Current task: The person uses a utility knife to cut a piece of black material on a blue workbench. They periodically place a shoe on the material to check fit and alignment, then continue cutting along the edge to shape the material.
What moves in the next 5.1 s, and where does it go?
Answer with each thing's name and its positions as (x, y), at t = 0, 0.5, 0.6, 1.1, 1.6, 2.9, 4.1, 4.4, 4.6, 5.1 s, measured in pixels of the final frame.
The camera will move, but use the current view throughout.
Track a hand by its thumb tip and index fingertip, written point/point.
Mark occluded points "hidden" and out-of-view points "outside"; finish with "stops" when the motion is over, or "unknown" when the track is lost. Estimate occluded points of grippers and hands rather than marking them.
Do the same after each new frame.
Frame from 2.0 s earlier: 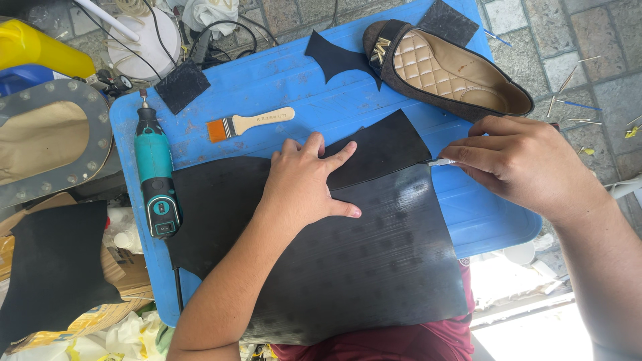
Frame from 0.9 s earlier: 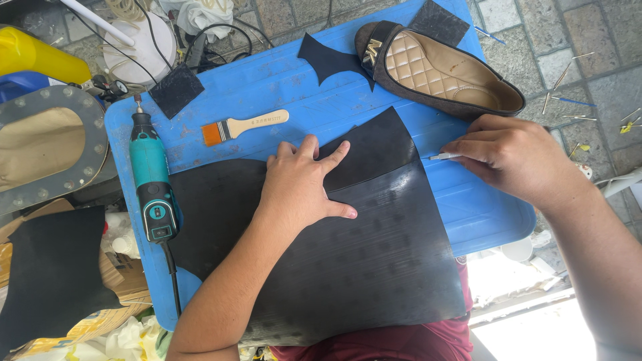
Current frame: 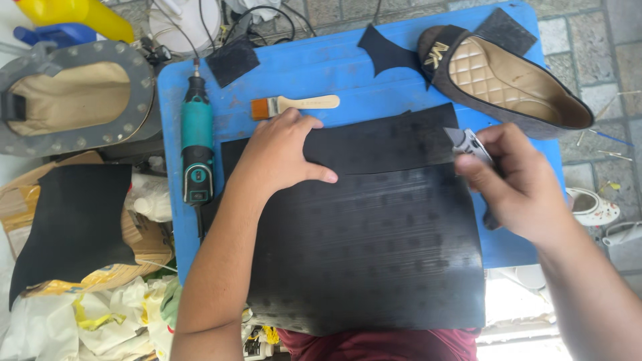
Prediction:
black and red folding utility knife: (475, 156) (395, 129) (397, 125) (391, 142) (392, 143) (378, 147) (490, 158) (495, 166) (480, 154) (495, 184)
large black rubber sheet: (351, 236) (351, 233) (353, 233) (353, 234) (357, 235) (353, 238) (362, 230) (370, 232) (369, 227) (370, 236)
rectangular black rubber piece: (381, 143) (384, 160) (383, 162) (389, 167) (388, 172) (428, 134) (401, 138) (423, 137) (412, 126) (397, 129)
left hand: (334, 179)/(318, 121) (345, 147)/(343, 125) (347, 151)/(347, 126) (356, 151)/(347, 139) (364, 156)/(344, 152) (343, 176)/(327, 174) (377, 156)/(365, 93) (417, 123)/(394, 113) (401, 107)/(388, 106) (433, 164)/(473, 141)
right hand: (463, 160)/(470, 147) (368, 133)/(371, 112) (368, 133)/(368, 116) (367, 136)/(365, 130) (370, 141)/(368, 136) (353, 128)/(352, 128) (482, 124)/(484, 109) (483, 151)/(514, 128) (485, 146)/(483, 142) (452, 163)/(441, 162)

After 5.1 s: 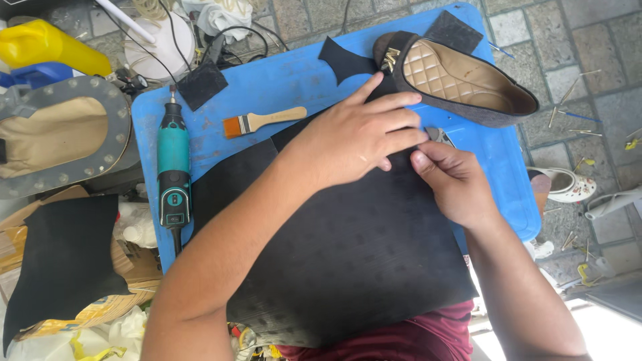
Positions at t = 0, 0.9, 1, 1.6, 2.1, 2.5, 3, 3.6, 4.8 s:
large black rubber sheet: (341, 241) (334, 247) (337, 250) (325, 253) stops
rectangular black rubber piece: (346, 135) (325, 160) (310, 153) (227, 87) (210, 77) (278, 116) (248, 85) (317, 92) (339, 104)
brown flat shoe with gold logo: (453, 78) (453, 78) (453, 78) (453, 78) (460, 63) (389, 96) (347, 95) (345, 185) (352, 202)
left hand: (386, 164)/(417, 139) (337, 112)/(322, 110) (315, 101)/(304, 102) (160, 72)/(184, 88) (211, 124)/(190, 117) (315, 164)/(287, 143) (248, 110)/(250, 95) (309, 118)/(308, 99) (326, 138)/(313, 112)
right hand: (410, 161)/(400, 161) (404, 160)/(400, 149) (403, 162)/(395, 153) (401, 162)/(405, 135) (495, 88)/(495, 82) (454, 110)/(387, 96) (371, 135)/(356, 104) (385, 129)/(340, 121) (367, 171)/(342, 137)

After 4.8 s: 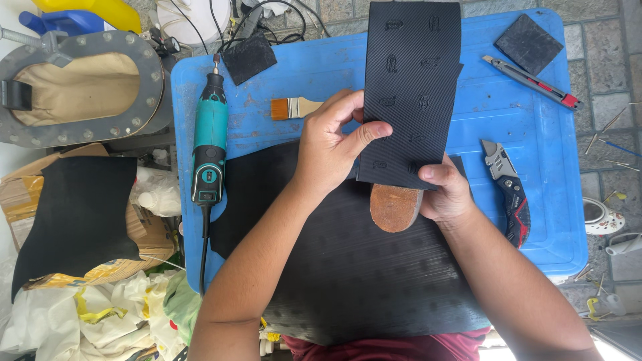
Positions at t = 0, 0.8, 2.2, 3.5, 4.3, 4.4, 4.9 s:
rectangular black rubber piece: (409, 95) (412, 101) (406, 109) (347, 120) (363, 116) stops
brown flat shoe with gold logo: (396, 201) (408, 207) (415, 209) (372, 140) (393, 207) stops
left hand: (392, 130)/(381, 100) (399, 136)/(377, 100) (389, 110)/(360, 69) (337, 107)/(324, 63) (373, 97)/(329, 49) (365, 94)/(328, 47) (358, 91)/(329, 37)
right hand: (424, 171)/(394, 131) (430, 179)/(402, 133) (433, 178)/(404, 124) (365, 202)/(373, 134) (398, 169)/(366, 133) stops

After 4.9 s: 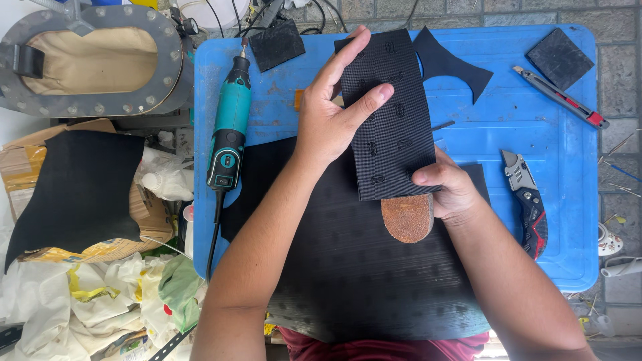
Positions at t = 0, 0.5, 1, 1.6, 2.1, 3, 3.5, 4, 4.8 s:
rectangular black rubber piece: (389, 115) (387, 114) (389, 118) (391, 121) (422, 152) (436, 136) (387, 108) (373, 117) (377, 111)
brown flat shoe with gold logo: (407, 213) (409, 210) (410, 211) (412, 214) (441, 127) (457, 117) (460, 181) (445, 191) (446, 188)
left hand: (389, 93)/(366, 36) (386, 91)/(359, 32) (372, 86)/(333, 28) (373, 91)/(362, 53) (374, 130)/(370, 100) (386, 119)/(382, 92) (332, 63)/(329, 54) (318, 62)/(316, 59) (324, 60)/(318, 56)
right hand: (421, 176)/(390, 135) (425, 161)/(393, 142) (424, 171)/(391, 139) (416, 183)/(390, 131) (476, 176)/(453, 123) (482, 154)/(469, 99) (432, 141)/(416, 89) (419, 157)/(398, 86) (433, 165)/(401, 89)

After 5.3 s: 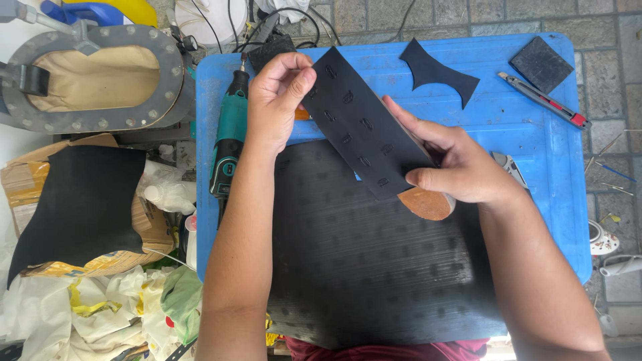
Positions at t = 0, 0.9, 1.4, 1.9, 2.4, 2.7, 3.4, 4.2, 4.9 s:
rectangular black rubber piece: (363, 122) (440, 181) (433, 185) (408, 161) (369, 127) (356, 118) (337, 103) (335, 119) (338, 123)
brown flat shoe with gold logo: (427, 196) (467, 96) (479, 98) (459, 102) (438, 198) (409, 192) (408, 139) (494, 71) (508, 88)
left hand: (311, 74)/(309, 70) (409, 176)/(407, 157) (403, 175)/(401, 160) (371, 142)/(363, 121) (313, 72)/(312, 79) (315, 73)/(308, 63) (285, 68)/(271, 60) (306, 159)/(286, 121) (318, 166)/(300, 96)
right hand: (413, 180)/(390, 107) (497, 109)/(489, 103) (500, 111)/(499, 111) (478, 124)/(480, 107) (424, 159)/(429, 126) (403, 152)/(412, 133) (440, 141)/(431, 125) (497, 115)/(493, 112) (464, 198)/(470, 175)

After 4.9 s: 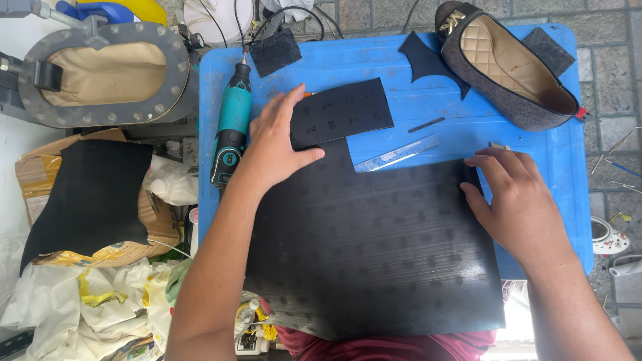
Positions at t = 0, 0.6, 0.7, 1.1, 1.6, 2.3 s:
rectangular black rubber piece: (339, 112) (430, 178) (426, 190) (421, 193) (419, 194) (427, 190)
left hand: (320, 155)/(302, 85) (392, 223)/(384, 163) (396, 228)/(390, 173) (386, 233)/(374, 196) (376, 231)/(379, 213) (393, 215)/(393, 205)
right hand: (465, 186)/(471, 162) (487, 196)/(491, 160) (494, 205)/(492, 167) (477, 204)/(481, 180) (467, 205)/(474, 185) (474, 202)/(475, 186)

